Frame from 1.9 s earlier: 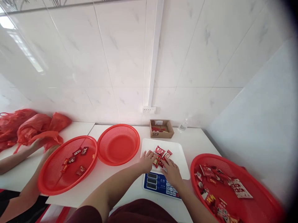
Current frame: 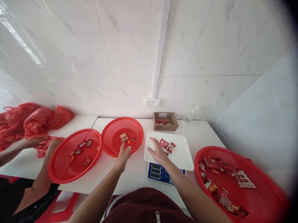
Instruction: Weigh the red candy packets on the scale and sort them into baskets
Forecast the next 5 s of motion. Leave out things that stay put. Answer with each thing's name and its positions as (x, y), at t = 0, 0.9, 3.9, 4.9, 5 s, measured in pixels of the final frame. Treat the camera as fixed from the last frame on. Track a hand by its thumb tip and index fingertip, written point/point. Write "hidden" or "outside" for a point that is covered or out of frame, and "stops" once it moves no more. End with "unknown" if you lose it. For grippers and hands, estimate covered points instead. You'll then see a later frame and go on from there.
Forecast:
bunch of red and white candy packets: (168, 146) (163, 143) (131, 130) stops
large red candy packet: hidden hidden hidden (169, 181) (164, 177)
small red and white candy packet: hidden hidden hidden (186, 196) (184, 179)
left hand: (131, 145)/(125, 142) (138, 161)/(138, 159) (182, 185)/(176, 180) (177, 181)/(175, 176) (172, 176)/(170, 172)
right hand: (147, 147)/(149, 138) (161, 146)/(162, 139) (226, 175)/(219, 174) (187, 178)/(178, 177) (192, 164)/(182, 166)

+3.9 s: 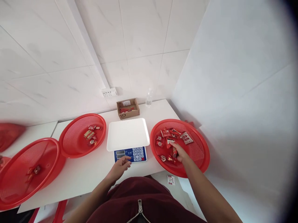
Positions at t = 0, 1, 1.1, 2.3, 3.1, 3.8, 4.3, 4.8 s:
large red candy packet: hidden (129, 162) (126, 159) (127, 135) stops
small red and white candy packet: hidden (141, 168) (142, 155) (142, 144) (140, 136) stops
red and yellow candy packet: hidden hidden (127, 160) (126, 163) (168, 151) (174, 154) (178, 156) (178, 156)
left hand: (132, 162)/(131, 159) (125, 160)/(127, 157) (122, 158)/(123, 155) (121, 160)/(123, 159) (136, 157)/(139, 159) (134, 160)/(134, 161) (135, 157)/(135, 159) (134, 157)/(134, 158)
right hand: (169, 141)/(166, 142) (131, 156)/(129, 156) (139, 142)/(135, 146) (140, 147)/(142, 144) (168, 148)/(168, 145) (166, 135)/(167, 129) (157, 149)/(155, 141) (166, 140)/(164, 137)

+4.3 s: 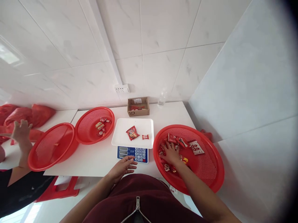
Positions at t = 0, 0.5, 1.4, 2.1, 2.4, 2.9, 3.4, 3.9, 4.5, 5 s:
handful of small red candy packets: hidden hidden (170, 154) (137, 153) (133, 155) (131, 149) (135, 151) (126, 146) (123, 142) (126, 139)
left hand: (134, 158)/(135, 159) (133, 157)/(134, 158) (132, 160)/(133, 160) (135, 154)/(138, 150) (131, 153)/(131, 151) (127, 149)/(127, 147) (130, 150)/(130, 150) (123, 139)/(123, 136) (118, 136)/(118, 134) (123, 135)/(123, 133)
right hand: (161, 154)/(161, 144) (173, 147)/(171, 143) (166, 154)/(166, 149) (132, 161)/(131, 151) (131, 161)/(126, 151) (138, 139)/(143, 132) (133, 145)/(136, 145) (140, 146)/(143, 142) (139, 156)/(141, 152) (137, 170)/(139, 168)

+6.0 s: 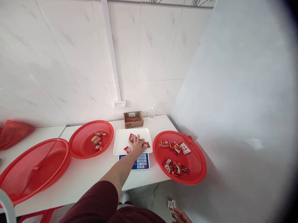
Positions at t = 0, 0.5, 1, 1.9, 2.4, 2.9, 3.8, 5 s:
red plastic basket: (34, 171) (34, 171) (34, 171) (34, 171) (34, 171) (40, 156) (87, 136) (94, 146)
red plastic basket: (91, 139) (91, 139) (91, 139) (91, 139) (91, 139) (88, 154) (24, 173) (24, 173)
handful of small red candy packets: (139, 146) (135, 145) (137, 144) (134, 146) (134, 146) (134, 146) (134, 146) (132, 144)
left hand: (146, 145)/(144, 139) (134, 148)/(129, 139) (136, 147)/(133, 140) (99, 163)/(99, 155) (77, 158)/(76, 149) (69, 153)/(71, 151) (74, 158)/(86, 152) (84, 170)/(96, 165)

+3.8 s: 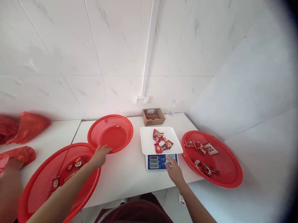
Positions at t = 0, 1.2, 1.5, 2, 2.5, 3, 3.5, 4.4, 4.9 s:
red plastic basket: (110, 134) (121, 144) (121, 145) (121, 145) (121, 145) (122, 143) (123, 143) (122, 144) (115, 134)
handful of small red candy packets: (163, 146) (162, 145) (160, 143) (160, 145) (168, 143) (167, 140) (119, 143) stops
left hand: (102, 158)/(112, 151) (118, 172)/(127, 166) (119, 171)/(126, 165) unknown
right hand: (167, 162)/(164, 157) (159, 142)/(154, 141) (154, 136)/(151, 132) (152, 149)/(148, 147) (154, 138)/(153, 134) (166, 139)/(165, 137) (148, 135)/(148, 128) (145, 147)/(143, 141) (184, 181)/(179, 174)

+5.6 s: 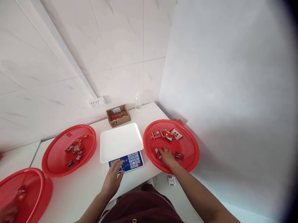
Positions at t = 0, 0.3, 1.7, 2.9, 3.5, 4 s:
red and yellow candy packet: hidden hidden (171, 143) (125, 145) (122, 147) (122, 147)
handful of dark red candy packets: (164, 153) (168, 143) (167, 145) (96, 180) (97, 184) (95, 177)
left hand: (122, 171)/(123, 162) (127, 171)/(129, 163) (134, 171)/(137, 166) (102, 170)/(103, 168) (106, 177)/(108, 164) (101, 170)/(103, 164)
right hand: (160, 158)/(158, 150) (166, 144)/(164, 139) (167, 144)/(168, 137) (123, 144)/(127, 139) (103, 170)/(104, 167) (120, 149)/(124, 144)

